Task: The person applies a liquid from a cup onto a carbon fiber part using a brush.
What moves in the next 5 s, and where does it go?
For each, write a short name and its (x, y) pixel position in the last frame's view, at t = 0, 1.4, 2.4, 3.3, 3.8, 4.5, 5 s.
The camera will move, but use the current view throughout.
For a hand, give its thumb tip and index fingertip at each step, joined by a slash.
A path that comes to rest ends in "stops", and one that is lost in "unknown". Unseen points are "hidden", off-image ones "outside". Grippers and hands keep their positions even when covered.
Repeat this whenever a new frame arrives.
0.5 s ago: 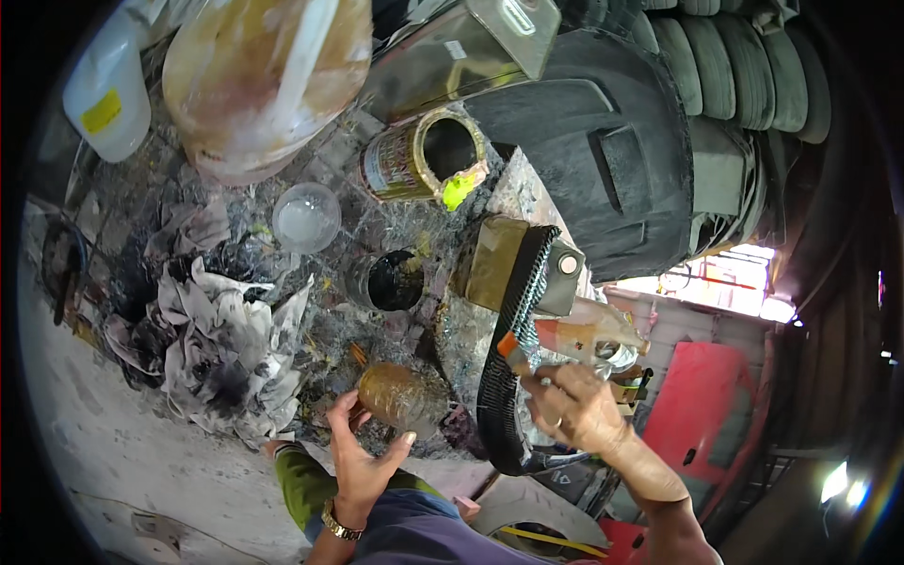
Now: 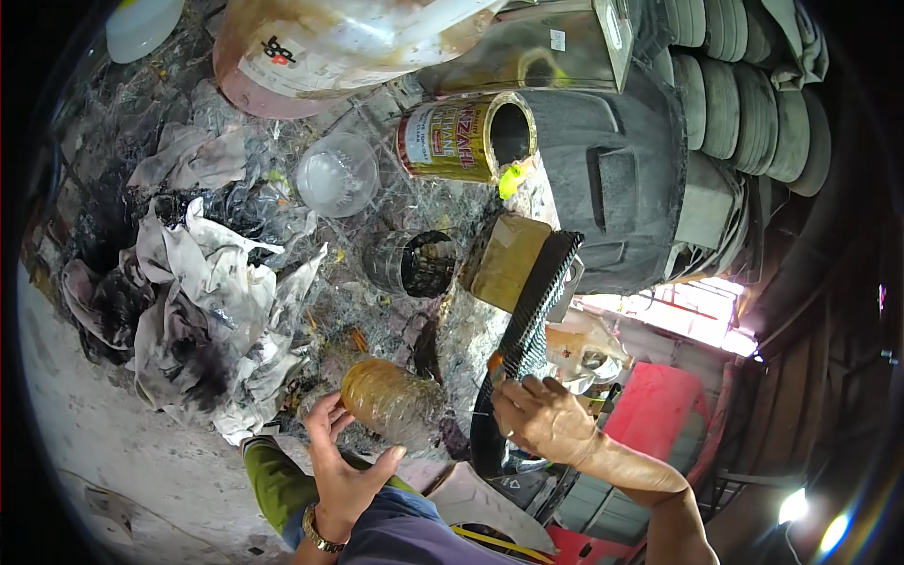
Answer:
paintbrush with orange bristles: (499, 374) (503, 328) (507, 361) (489, 264) (492, 271) (489, 275) (467, 270)
clear plastic cup of amber resin: (394, 404) (377, 404) (323, 417) (269, 402) (256, 391) (243, 407) (237, 405)
left hand: (399, 447)/(337, 392) (386, 452)/(313, 395) (310, 460)/(247, 387) (226, 428)/(207, 337) (192, 404)/(197, 318) (208, 449)/(179, 352) (203, 444)/(177, 359)
right hand: (509, 413)/(505, 398) (498, 321)/(501, 318) (535, 380)/(520, 390) (481, 284)/(484, 272) (492, 283)/(496, 267) (478, 297)/(482, 282) (457, 293)/(460, 280)

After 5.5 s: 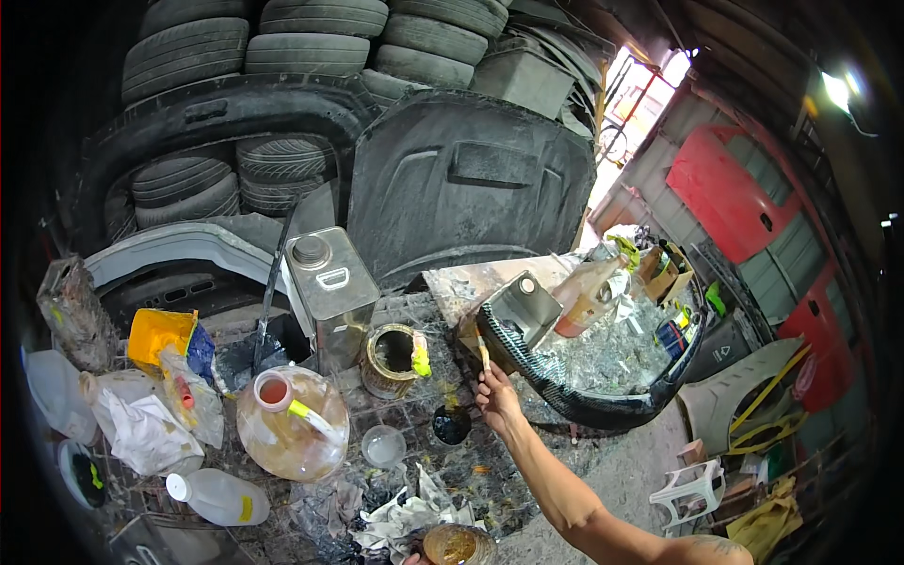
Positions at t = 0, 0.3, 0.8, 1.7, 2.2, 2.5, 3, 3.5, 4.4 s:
paintbrush with orange bristles: (484, 356) (485, 359) (494, 372) (518, 400) (537, 432) (558, 471) (539, 471) (507, 399) (531, 419)
clear plastic cup of amber resin: (456, 545) (452, 548) (454, 552) (458, 545) (469, 519) (484, 495) (484, 487) (461, 497) (462, 507)
left hand: outside/(419, 559) outside/(414, 559) outside/(412, 558) (451, 563)/(406, 549) (470, 537)/(424, 518) (486, 515)/(439, 494) (490, 502)/(445, 489) (461, 520)/(416, 501) (461, 528)/(414, 505)
right hand: (487, 369)/(485, 358) (486, 374)/(485, 363) (496, 391)/(497, 382) (522, 416)/(520, 405) (544, 448)/(542, 439) (595, 463)/(586, 458) (569, 470)/(558, 462) (516, 412)/(511, 406) (536, 438)/(533, 429)

